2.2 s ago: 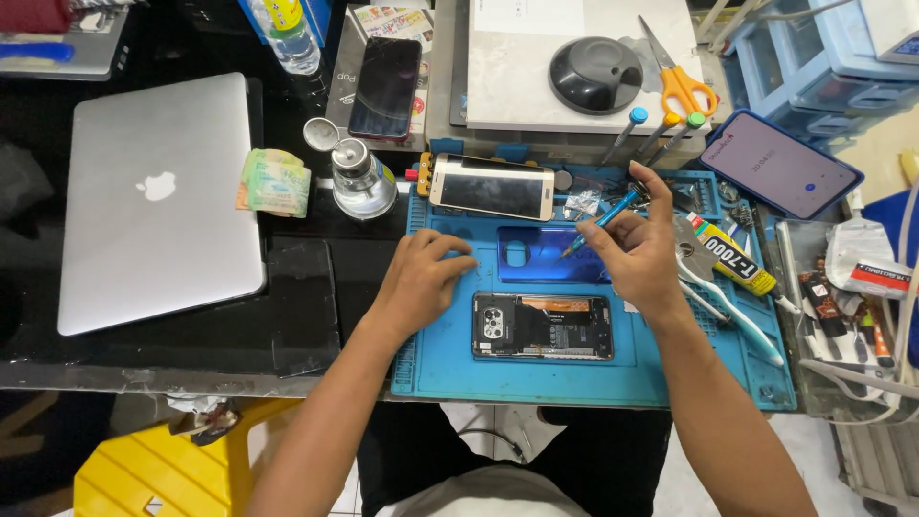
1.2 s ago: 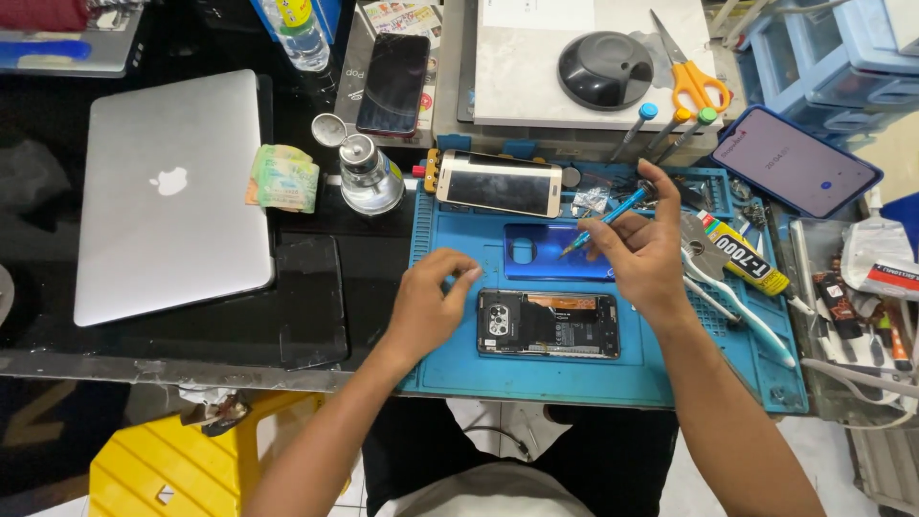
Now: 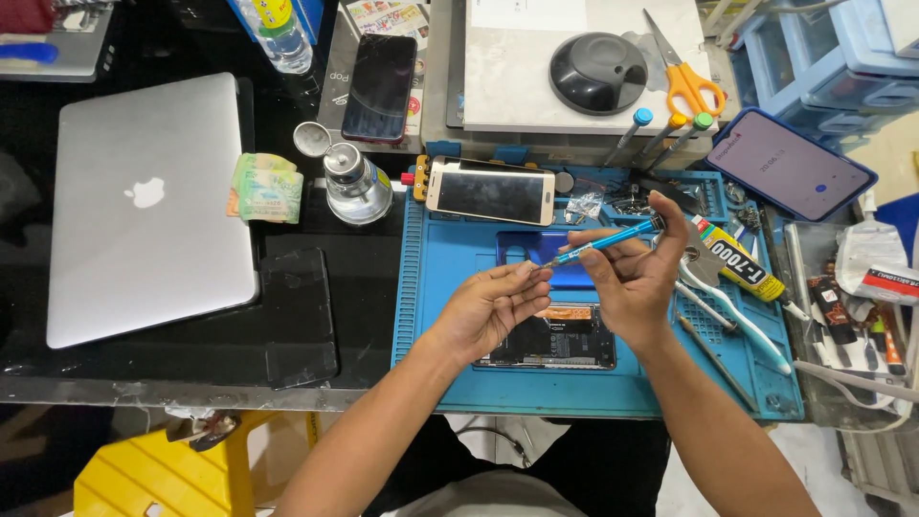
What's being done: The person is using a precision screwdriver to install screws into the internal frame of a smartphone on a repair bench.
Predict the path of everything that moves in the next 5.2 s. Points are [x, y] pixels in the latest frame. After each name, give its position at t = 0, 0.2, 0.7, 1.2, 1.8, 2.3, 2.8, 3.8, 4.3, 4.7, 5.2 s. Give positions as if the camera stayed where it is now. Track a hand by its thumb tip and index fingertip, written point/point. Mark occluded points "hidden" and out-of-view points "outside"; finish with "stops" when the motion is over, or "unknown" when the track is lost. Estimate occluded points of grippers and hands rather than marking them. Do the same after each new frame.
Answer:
blue precision screwdriver: [609, 240] [609, 240] [612, 241] [609, 240] [649, 230] [614, 252] [557, 296] [545, 304] [530, 317] stops
left hand: [526, 265]/[540, 268] [527, 266]/[541, 269] [528, 268]/[541, 269] [525, 263]/[546, 271] [488, 365]/[480, 306] [497, 371]/[492, 313] [509, 385]/[514, 350] [503, 378]/[512, 353] stops
right hand: [589, 256]/[658, 199] [587, 255]/[657, 199] [590, 254]/[663, 201] [590, 255]/[660, 200] [628, 237]/[706, 185] [589, 270]/[657, 207] [534, 319]/[566, 264] [529, 324]/[550, 275] [532, 310]/[530, 286] [532, 310]/[530, 299] [533, 310]/[524, 303]

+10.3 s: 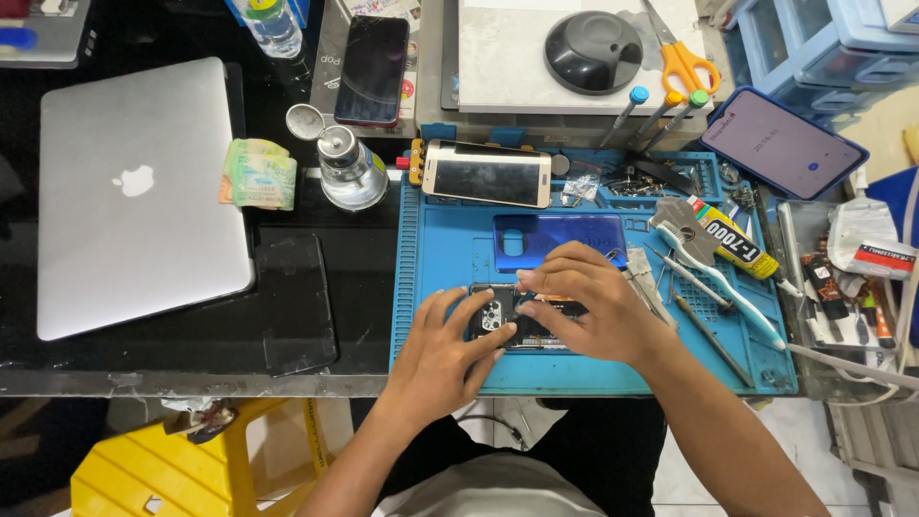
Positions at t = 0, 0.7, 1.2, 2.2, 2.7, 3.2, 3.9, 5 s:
blue precision screwdriver: [524, 297] [526, 295] [525, 296] [525, 288] [523, 291] [524, 293] [524, 292] [531, 214]
left hand: [497, 353]/[513, 331] [497, 353]/[513, 331] [497, 352]/[513, 332] [497, 352]/[511, 332] [498, 354]/[510, 334] [497, 354]/[510, 333] [497, 354]/[510, 333] [485, 337]/[483, 307]
right hand: [519, 304]/[514, 283] [525, 302]/[521, 279] [520, 304]/[515, 277] [519, 305]/[514, 276] [517, 313]/[517, 279] [522, 314]/[521, 281] [521, 314]/[520, 279] [514, 236]/[541, 174]

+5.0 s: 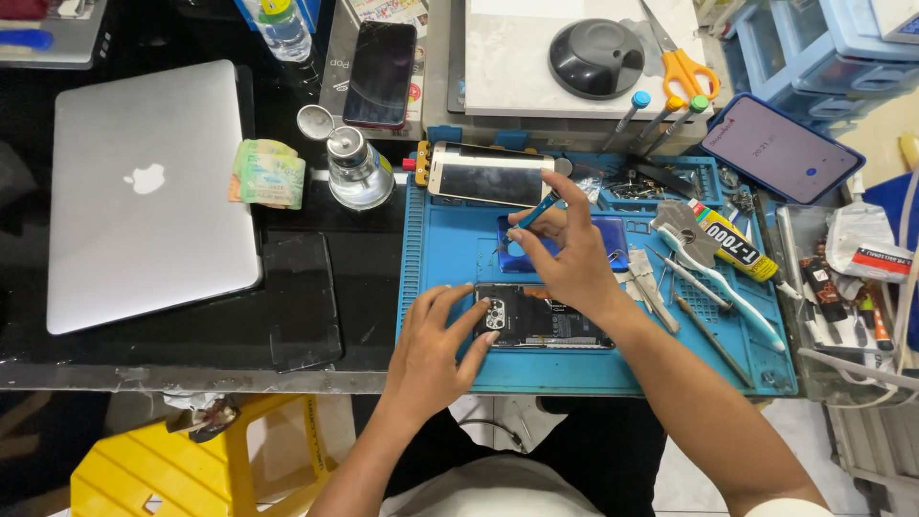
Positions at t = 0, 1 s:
blue precision screwdriver: [536, 214] [540, 238]
right hand: [518, 236]/[545, 175] [526, 256]/[560, 187]

